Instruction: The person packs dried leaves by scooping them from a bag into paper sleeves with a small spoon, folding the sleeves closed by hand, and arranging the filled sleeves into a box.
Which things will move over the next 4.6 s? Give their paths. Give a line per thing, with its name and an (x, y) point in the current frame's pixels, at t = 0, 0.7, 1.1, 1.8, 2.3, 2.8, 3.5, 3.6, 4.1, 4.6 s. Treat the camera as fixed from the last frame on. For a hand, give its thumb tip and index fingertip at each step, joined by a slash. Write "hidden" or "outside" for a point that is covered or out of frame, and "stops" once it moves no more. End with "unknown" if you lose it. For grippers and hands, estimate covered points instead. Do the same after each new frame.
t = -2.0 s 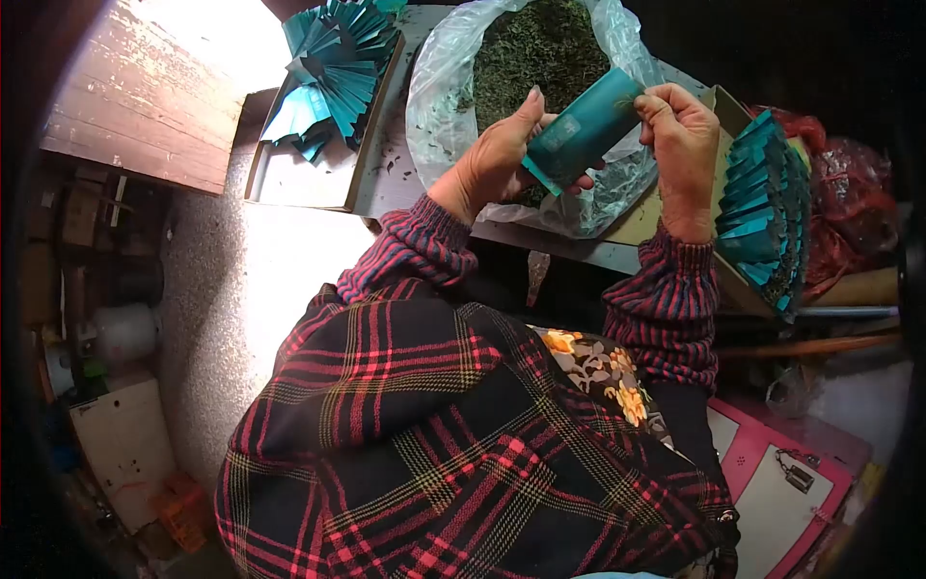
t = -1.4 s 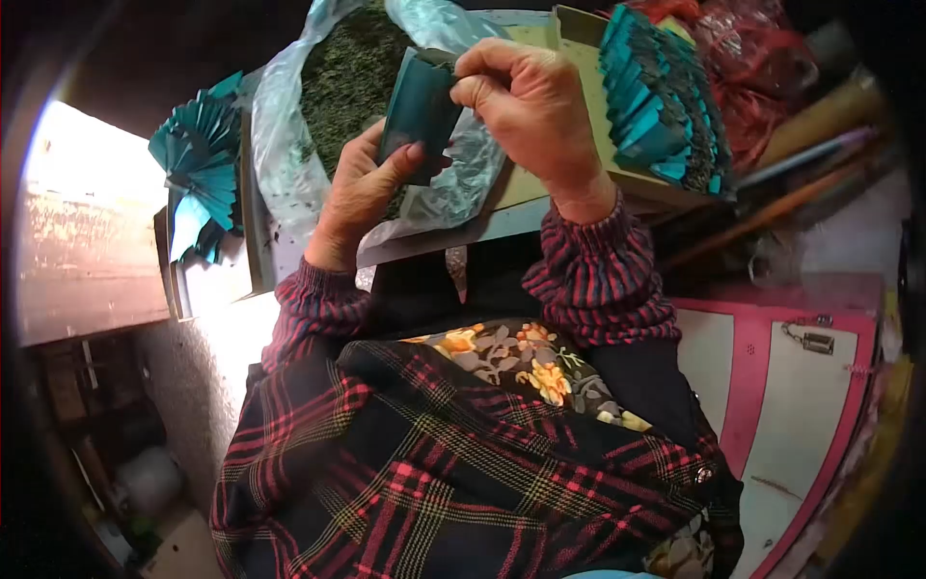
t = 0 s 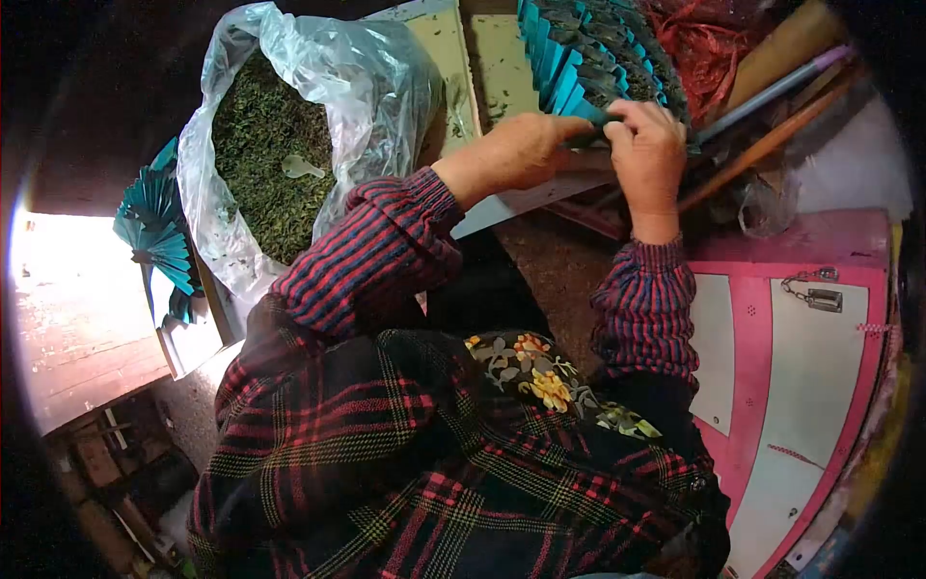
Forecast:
teal paper sleeve: (596, 124) (611, 139) (617, 138) (617, 138) hidden hidden hidden hidden hidden hidden
teal paper sleeve: hidden hidden hidden hidden hidden (131, 357) (138, 319) (137, 316) (131, 327) (114, 347)
left hand: (576, 160)/(591, 133) (573, 161)/(585, 137) (571, 165)/(582, 148) (563, 171)/(575, 150) (557, 169)/(549, 157) (193, 273)/(172, 249) (165, 301)/(161, 296) (164, 301)/(161, 295) (147, 320)/(147, 316) (169, 287)/(160, 283)
right hand: (617, 119)/(616, 117) (634, 154)/(636, 150) (648, 150)/(647, 153) (650, 157)/(650, 152) (636, 150)/(647, 138) (365, 183)/(364, 179) (347, 202)/(344, 199) (346, 202)/(344, 201) (342, 206)/(339, 206) (260, 244)/(229, 238)

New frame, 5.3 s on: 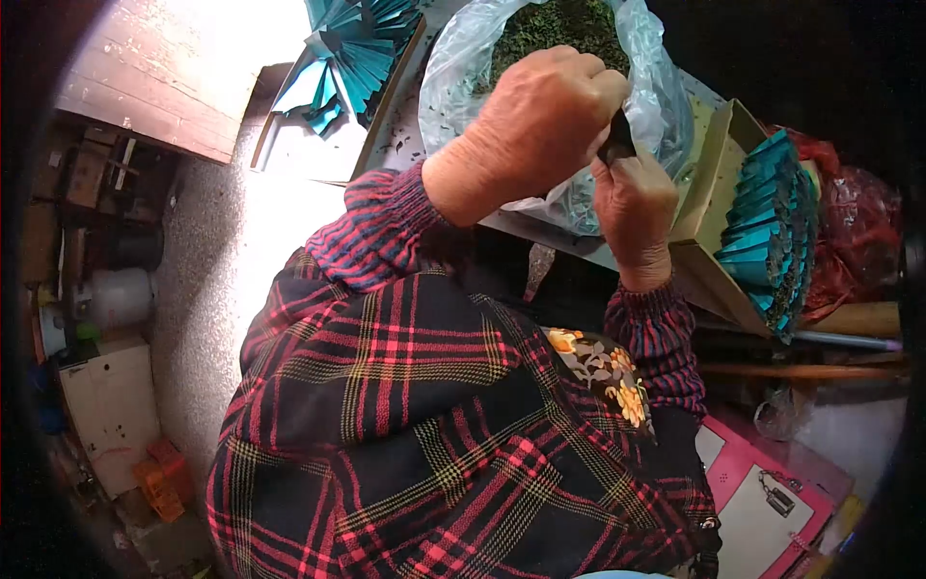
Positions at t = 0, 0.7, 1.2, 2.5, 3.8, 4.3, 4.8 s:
teal paper sleeve: (618, 130) (607, 148) (586, 148) (441, 99) (482, 98) (513, 96) (510, 90)
small clear plastic spoon: hidden hidden hidden (574, 123) (604, 98) (585, 101) (568, 89)
left hand: (603, 112)/(603, 103) (577, 176)/(610, 117) (567, 192)/(595, 127) (467, 144)/(455, 87) (486, 137)/(470, 95) (516, 136)/(497, 89) (525, 134)/(503, 90)
right hand: (593, 164)/(602, 154) (614, 178)/(620, 158) (613, 165)/(605, 148) (586, 104)/(591, 109) (627, 87)/(612, 86) (606, 88)/(591, 88) (583, 93)/(575, 81)

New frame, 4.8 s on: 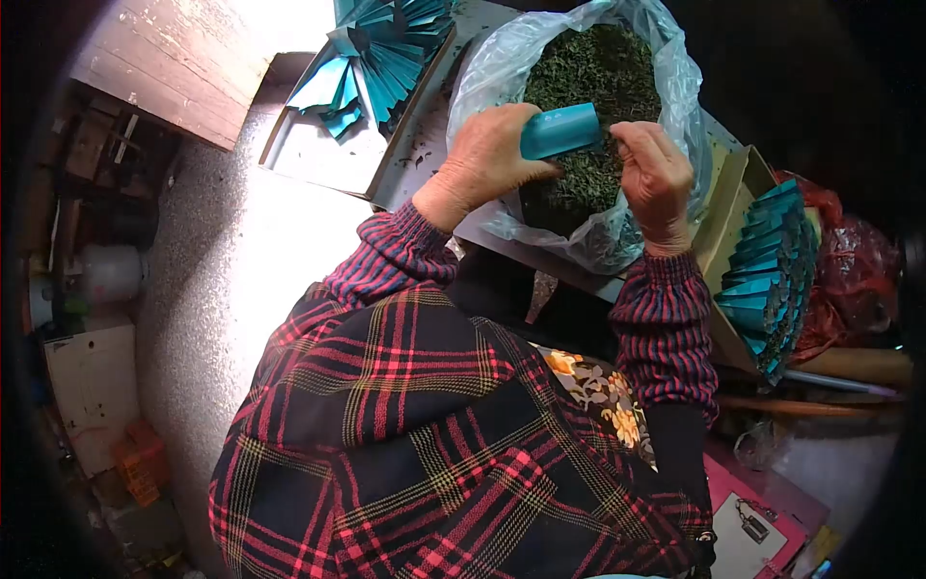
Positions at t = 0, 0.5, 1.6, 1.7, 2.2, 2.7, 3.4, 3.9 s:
teal paper sleeve: (557, 132) (536, 116) (527, 115) (530, 118) (562, 125) (558, 121) (530, 106) (522, 104)
small clear plastic spoon: (605, 130) (597, 137) (628, 124) (630, 124) (604, 120) (614, 109) (578, 122) (561, 147)
left hand: (555, 170)/(538, 121) (539, 157)/(511, 107) (527, 153)/(503, 103) (529, 155)/(507, 104) (556, 162)/(540, 113) (560, 165)/(541, 111) (536, 151)/(508, 99) (530, 148)/(501, 96)
right hand: (621, 139)/(616, 127) (621, 126)/(616, 124) (654, 122)/(638, 118) (658, 120)/(643, 115) (620, 119)/(609, 115) (641, 124)/(633, 108) (599, 115)/(597, 114) (587, 137)/(575, 139)

